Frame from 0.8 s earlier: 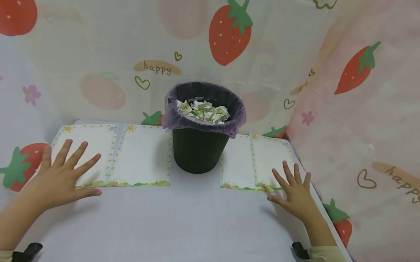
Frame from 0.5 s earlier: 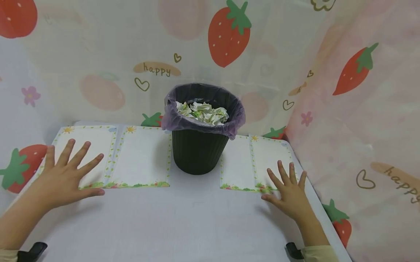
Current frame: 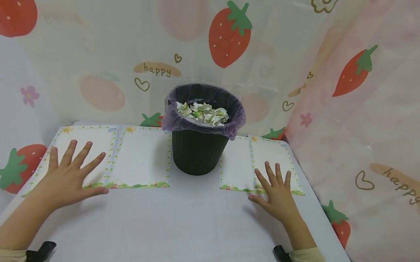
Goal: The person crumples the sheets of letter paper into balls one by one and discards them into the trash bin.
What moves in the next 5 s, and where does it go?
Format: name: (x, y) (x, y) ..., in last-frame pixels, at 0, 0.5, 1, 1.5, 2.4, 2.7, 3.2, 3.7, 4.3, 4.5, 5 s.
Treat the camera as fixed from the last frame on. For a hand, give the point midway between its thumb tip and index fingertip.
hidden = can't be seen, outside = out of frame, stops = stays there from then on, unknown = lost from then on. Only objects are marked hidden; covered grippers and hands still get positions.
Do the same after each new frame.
white letter paper with floral border: (141, 156) (141, 156) (141, 156) (141, 156) (143, 158) (143, 160) (144, 169) (140, 182) (136, 194) stops
left hand: (111, 169) (118, 168) (123, 169) (126, 165) (133, 167) (134, 171) (134, 181) (127, 194) (116, 205) stops

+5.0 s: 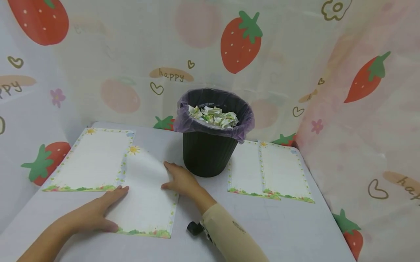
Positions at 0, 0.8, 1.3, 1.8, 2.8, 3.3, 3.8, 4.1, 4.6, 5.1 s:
white letter paper with floral border: (146, 193) (153, 194) (161, 189) (161, 187) (165, 177) (182, 173) (190, 164) (197, 170) (187, 182) (185, 176)
left hand: (129, 202) (135, 203) (141, 182) (135, 164) (140, 146) (162, 145) (166, 146) (181, 154) (183, 159) (175, 154)
right hand: (164, 171) (176, 170) (185, 170) (187, 166) (194, 167) (200, 169) (206, 167) (205, 169) (191, 184) (192, 178)

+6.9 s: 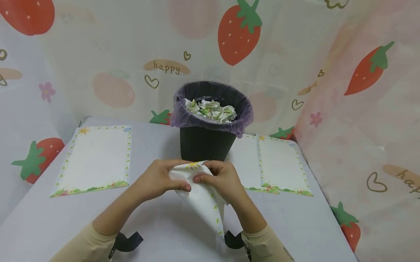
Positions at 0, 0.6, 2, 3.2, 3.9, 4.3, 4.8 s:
white letter paper with floral border: (199, 190) (192, 155) (196, 160) (196, 160) (191, 163) (189, 165) (189, 171)
left hand: (191, 175) (175, 156) (190, 162) (193, 163) (188, 162) (187, 159) (189, 165)
right hand: (194, 172) (214, 151) (196, 167) (201, 158) (187, 172) stops

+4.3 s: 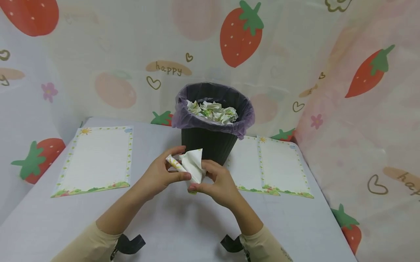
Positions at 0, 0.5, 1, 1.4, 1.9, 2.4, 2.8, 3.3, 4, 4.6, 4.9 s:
white letter paper with floral border: (190, 166) (190, 172) (192, 176) (197, 172) (195, 174) (196, 177) (192, 175) (195, 175) (192, 165) (194, 170) (195, 175)
left hand: (188, 160) (190, 166) (186, 158) (194, 161) (194, 163) (194, 167) (185, 159) (193, 164) (189, 159) (188, 168) (193, 171)
right hand: (189, 174) (189, 174) (192, 170) (199, 166) (197, 168) (198, 163) (194, 172) (196, 170) (191, 174) (198, 163) (201, 165)

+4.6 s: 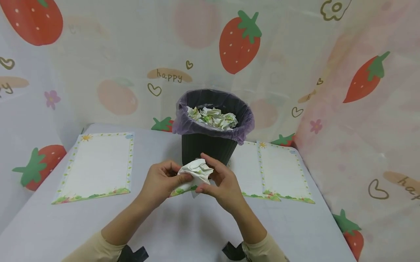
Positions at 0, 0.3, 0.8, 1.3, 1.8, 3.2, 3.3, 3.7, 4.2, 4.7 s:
white letter paper with floral border: (194, 175) (196, 180) (203, 182) (202, 184) (201, 180) (201, 182) (199, 183) (188, 175) (195, 169) (199, 174)
left hand: (188, 173) (193, 176) (197, 186) (201, 182) (196, 179) (196, 173) (197, 172) (187, 168) (193, 164) (198, 175)
right hand: (199, 168) (201, 169) (210, 169) (206, 171) (203, 179) (202, 176) (200, 177) (191, 178) (196, 175) (199, 174)

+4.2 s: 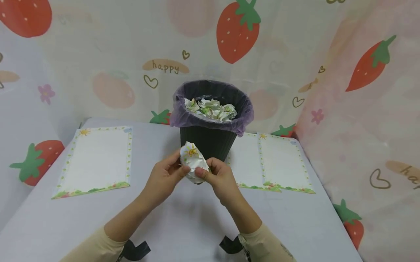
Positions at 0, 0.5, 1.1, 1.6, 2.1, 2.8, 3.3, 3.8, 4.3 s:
white letter paper with floral border: (194, 162) (197, 167) (191, 165) (193, 169) (194, 167) (195, 167) (194, 166) (197, 163) (203, 160)
left hand: (191, 158) (196, 169) (191, 164) (191, 168) (192, 167) (194, 169) (193, 167) (194, 161) (187, 154)
right hand: (194, 169) (197, 168) (195, 175) (195, 167) (193, 165) (197, 166) (196, 166) (199, 163) (204, 159)

